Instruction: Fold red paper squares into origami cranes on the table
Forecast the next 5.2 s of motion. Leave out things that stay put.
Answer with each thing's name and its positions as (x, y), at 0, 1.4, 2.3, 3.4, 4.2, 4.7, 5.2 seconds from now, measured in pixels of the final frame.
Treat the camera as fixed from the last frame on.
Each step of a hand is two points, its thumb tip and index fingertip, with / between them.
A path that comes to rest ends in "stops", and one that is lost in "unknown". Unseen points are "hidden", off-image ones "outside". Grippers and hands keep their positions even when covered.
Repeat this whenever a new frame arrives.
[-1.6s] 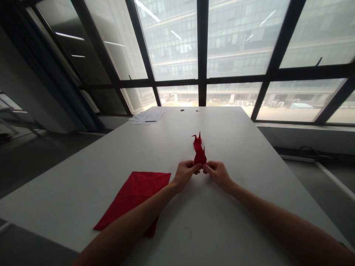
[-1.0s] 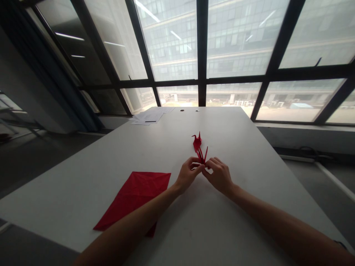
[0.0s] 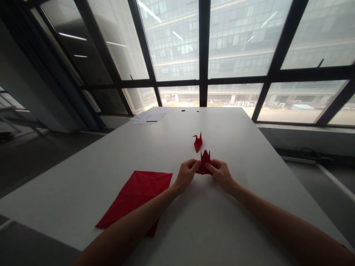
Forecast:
left hand: (202, 162)/(203, 165) (202, 163)/(203, 162) (201, 162)/(201, 165) (204, 165)/(205, 166) (203, 165)/(203, 165) (195, 156)/(204, 167) (204, 166)/(206, 168)

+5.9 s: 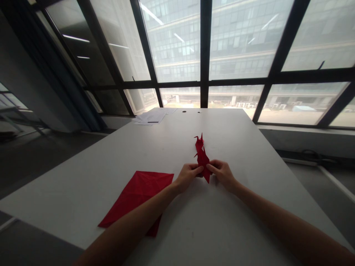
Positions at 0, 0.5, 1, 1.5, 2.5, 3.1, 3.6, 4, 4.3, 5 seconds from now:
left hand: (206, 167)/(207, 168) (205, 165)/(207, 166) (205, 165)/(208, 166) (205, 165)/(208, 165) (204, 164)/(201, 155) (205, 164)/(205, 163) (204, 164)/(205, 162) (202, 162)/(203, 160) (204, 164)/(205, 162) (205, 165)/(205, 164)
right hand: (207, 165)/(206, 166) (207, 165)/(208, 166) (207, 165)/(208, 167) (209, 163)/(211, 167) (207, 165)/(209, 156) (207, 165)/(207, 156) (207, 164)/(205, 162) (209, 163)/(206, 162) (208, 165)/(206, 160) (207, 165)/(206, 166)

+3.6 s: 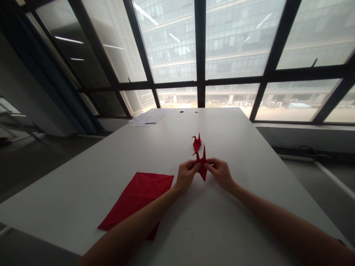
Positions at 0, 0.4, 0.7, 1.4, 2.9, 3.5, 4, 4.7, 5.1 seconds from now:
red origami crane: (202, 167) (202, 166) (203, 166) (203, 168) (203, 169) (201, 166) (203, 167) (205, 162) (209, 146)
left hand: (202, 164)/(202, 162) (199, 162)/(201, 160) (202, 164)/(203, 162) (202, 165)/(203, 164) (201, 163)/(203, 166) (198, 161)/(201, 165) (201, 163)/(203, 166) (197, 164)/(194, 153) (193, 164)/(194, 157)
right hand: (204, 164)/(203, 162) (207, 163)/(204, 162) (205, 164)/(204, 160) (204, 165)/(204, 165) (205, 163)/(205, 165) (206, 161)/(203, 163) (205, 160)/(204, 160) (209, 156)/(208, 157) (210, 140)/(211, 142)

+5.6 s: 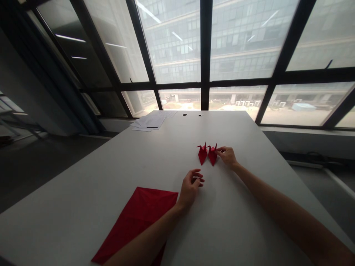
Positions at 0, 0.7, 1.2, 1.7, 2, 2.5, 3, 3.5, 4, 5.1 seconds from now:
red paper square: (141, 220) (141, 220) (143, 227) (192, 211) (225, 211) (223, 209) (224, 202) (227, 198) (221, 197) (224, 200)
left hand: (200, 179)/(200, 171) (204, 178)/(207, 173) (145, 213)/(153, 197) (190, 219)/(193, 193) (226, 220)/(225, 191) (217, 217)/(217, 185) (211, 198)/(219, 194) (211, 192)/(217, 191) (213, 202)/(215, 183) (211, 203)/(215, 188)
right hand: (215, 150)/(215, 151) (228, 152)/(225, 146) (162, 212)/(156, 206) (190, 222)/(190, 192) (227, 221)/(223, 189) (228, 221)/(224, 187) (236, 203)/(226, 199) (247, 192)/(240, 183) (234, 209)/(228, 192) (236, 206)/(232, 194)

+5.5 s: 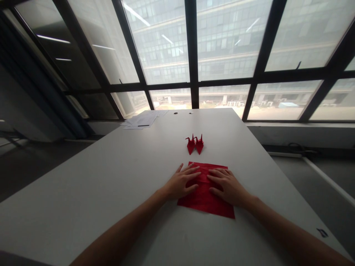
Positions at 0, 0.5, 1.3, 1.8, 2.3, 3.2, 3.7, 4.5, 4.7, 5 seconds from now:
left hand: (197, 187)/(203, 173) (191, 177)/(193, 178) (197, 188)/(199, 170) (195, 177)/(199, 175) (196, 183)/(201, 181) (195, 184)/(201, 178) (196, 194)/(200, 172) (197, 189)/(202, 175) (196, 186)/(202, 179) (196, 179)/(201, 173)
right hand: (211, 189)/(205, 177) (214, 181)/(209, 183) (215, 183)/(210, 173) (215, 178)/(212, 180) (212, 187)/(207, 174) (214, 187)/(207, 180) (212, 197)/(208, 174) (212, 188)/(206, 176) (213, 187)/(206, 177) (214, 182)/(205, 173)

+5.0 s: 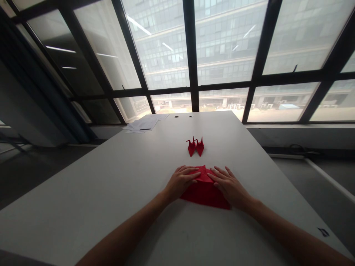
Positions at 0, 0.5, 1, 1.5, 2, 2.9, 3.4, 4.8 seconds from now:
left hand: (197, 180)/(202, 174) (197, 182)/(202, 176) (201, 188)/(201, 172) (202, 193)/(202, 172) (197, 182)/(203, 181) (197, 188)/(199, 175) (199, 188)/(203, 171) (197, 179)/(201, 174)
right hand: (214, 183)/(206, 174) (215, 183)/(208, 177) (214, 183)/(208, 178) (215, 186)/(210, 176) (219, 177)/(216, 180) (217, 184)/(211, 178) (217, 189)/(208, 177) (219, 175)/(213, 175)

